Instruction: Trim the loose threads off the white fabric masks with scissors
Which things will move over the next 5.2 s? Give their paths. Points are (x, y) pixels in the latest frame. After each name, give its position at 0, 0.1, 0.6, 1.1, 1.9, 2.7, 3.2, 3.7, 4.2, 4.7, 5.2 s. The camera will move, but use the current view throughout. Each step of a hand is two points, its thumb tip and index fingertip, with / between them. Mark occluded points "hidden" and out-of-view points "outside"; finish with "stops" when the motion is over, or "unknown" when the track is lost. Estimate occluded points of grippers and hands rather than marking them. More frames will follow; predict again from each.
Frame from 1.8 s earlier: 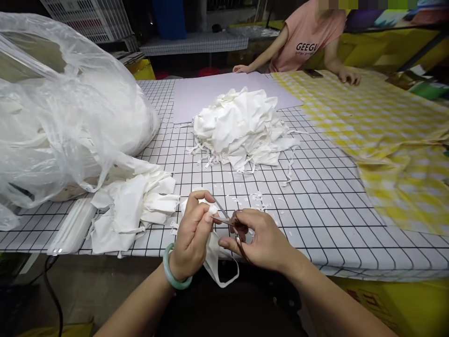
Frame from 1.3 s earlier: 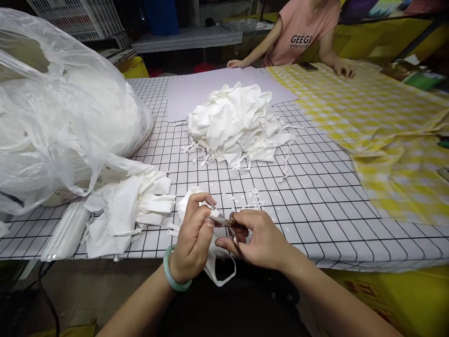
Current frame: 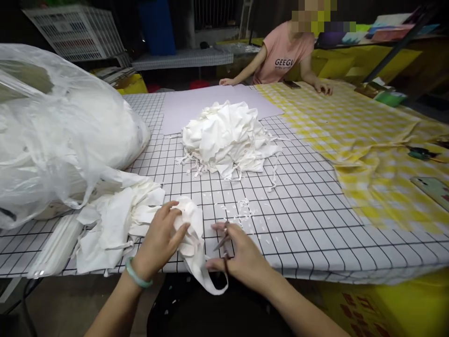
metal scissors: (225, 241) (200, 240) (238, 83) (155, 186) (195, 191) (211, 189) (205, 207) (228, 233) (230, 235) (234, 235) (269, 230)
white fabric mask: (192, 234) (190, 231) (216, 92) (221, 116) stops
white fabric mask: hidden hidden hidden hidden (169, 201) (177, 206) (168, 202) (177, 208) (178, 207) (181, 205) (194, 210)
left hand: (187, 224)/(187, 218) (182, 238)/(184, 221) (209, 119)/(209, 108) (156, 216)/(162, 212) (164, 184)/(165, 185) (187, 220)/(188, 225) (188, 214)/(201, 229) (206, 225)/(213, 239) (210, 227)/(218, 240) (218, 227)/(225, 241) (244, 226)/(251, 237)
right hand: (210, 260)/(214, 230) (202, 257)/(199, 241) (226, 100)/(238, 95) (154, 198)/(158, 192) (177, 198)/(189, 192) (188, 202)/(195, 199) (185, 226)/(192, 220) (214, 253)/(236, 249) (214, 253)/(242, 252) (220, 251)/(248, 253) (248, 236)/(250, 238)

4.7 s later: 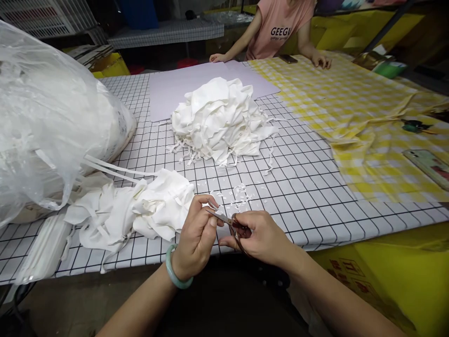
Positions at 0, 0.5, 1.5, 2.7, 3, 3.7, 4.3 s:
metal scissors: (232, 223) (267, 214) (194, 216) (228, 225) (235, 225) (234, 223) (257, 222)
white fabric mask: (172, 197) (180, 202) (185, 203) (182, 203) (179, 202) (178, 202) (189, 207)
left hand: (214, 217)/(222, 231) (242, 214)/(249, 223) (160, 203)/(155, 211) (207, 212)/(216, 225) (215, 214)/(221, 226) (219, 217)/(228, 227) (234, 218)/(239, 230)
right hand: (218, 240)/(246, 240) (246, 223)/(248, 224) (179, 220)/(178, 205) (220, 241)/(237, 240) (230, 237)/(246, 241) (227, 237)/(248, 242) (245, 230)/(268, 245)

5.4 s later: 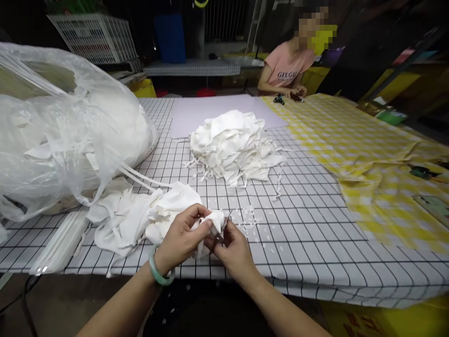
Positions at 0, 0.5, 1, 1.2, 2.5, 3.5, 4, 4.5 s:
metal scissors: (223, 234) (255, 119) (235, 196) (251, 196) (250, 204) (250, 208) stops
white fabric mask: (213, 223) (227, 129) stops
left hand: (212, 221)/(211, 223) (242, 125)/(235, 112) (243, 191)/(247, 184) (232, 179)/(239, 177) (237, 133)/(236, 138) (244, 136)/(247, 139) unknown
right hand: (205, 240)/(209, 223) (243, 127)/(244, 130) (229, 203)/(229, 201) (236, 198)/(241, 196) (240, 205)/(240, 204) (239, 211)/(240, 207) (239, 212)/(237, 210) (235, 215)/(236, 211)

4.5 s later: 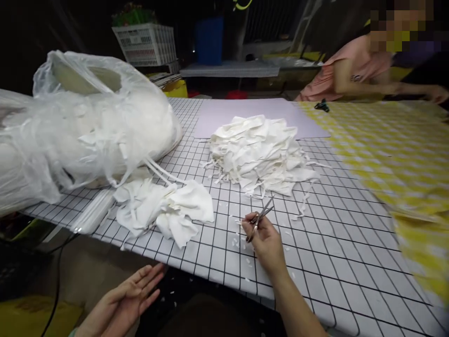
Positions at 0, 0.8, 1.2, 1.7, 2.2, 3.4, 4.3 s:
metal scissors: (258, 220) (233, 204) (219, 190) (232, 188) (210, 195) (238, 245) (241, 254)
white fabric mask: (187, 208) (187, 208) (184, 210) (185, 223) (184, 222) (180, 219) (186, 220)
left hand: (142, 291)/(152, 265) (190, 175)/(189, 171) (190, 174)/(190, 178) (199, 213)/(205, 216) (176, 214)/(175, 213) (214, 227)/(221, 246) (223, 237)/(231, 253)
right hand: (242, 223)/(245, 219) (213, 207)/(221, 204) (204, 194)/(212, 184) (212, 199)/(221, 195) (192, 210)/(201, 204) (222, 258)/(238, 253) (225, 263)/(248, 272)

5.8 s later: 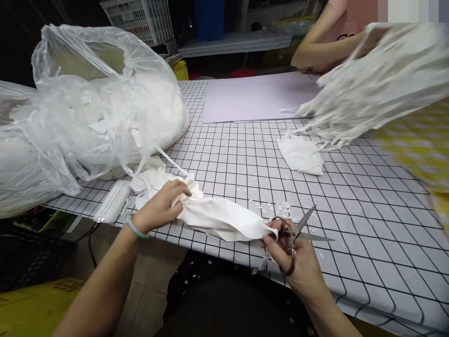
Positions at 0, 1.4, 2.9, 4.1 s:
metal scissors: (294, 235) (254, 188) (261, 226) (239, 231)
white fabric mask: (224, 219) (226, 212) (206, 210) (213, 227)
left hand: (184, 199)/(194, 197) (229, 201)/(229, 214) (249, 217)/(262, 230) (227, 185)/(237, 205)
right hand: (263, 232)/(268, 233) (228, 197)/(237, 190) (244, 237)/(269, 244) (221, 238)/(230, 219)

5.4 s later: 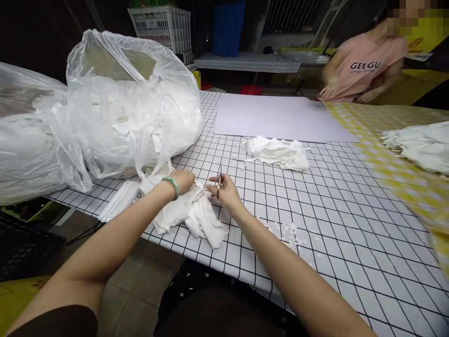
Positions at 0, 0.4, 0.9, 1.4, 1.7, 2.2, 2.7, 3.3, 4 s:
metal scissors: (220, 183) (264, 183) (253, 178) (246, 222) (268, 242) (270, 244) (289, 256) (320, 266) (248, 223)
white fabric mask: (205, 217) (240, 214) (241, 219) (236, 230) (232, 207) (237, 208) (246, 212) (247, 220) (233, 224)
left hand: (197, 183)/(197, 186) (228, 202)/(231, 211) (229, 216)/(231, 232) (230, 210)/(239, 229) (254, 225)/(258, 244) (265, 230)/(270, 249) (287, 241)/(287, 260) (308, 248)/(303, 267) (217, 209)/(220, 204)
right hand: (203, 186)/(213, 180) (240, 199)/(247, 191) (233, 202)/(233, 193) (235, 237)/(246, 228) (253, 253)/(274, 256) (256, 255)/(277, 257) (273, 260)/(295, 274) (288, 258)/(296, 241) (236, 226)/(245, 219)

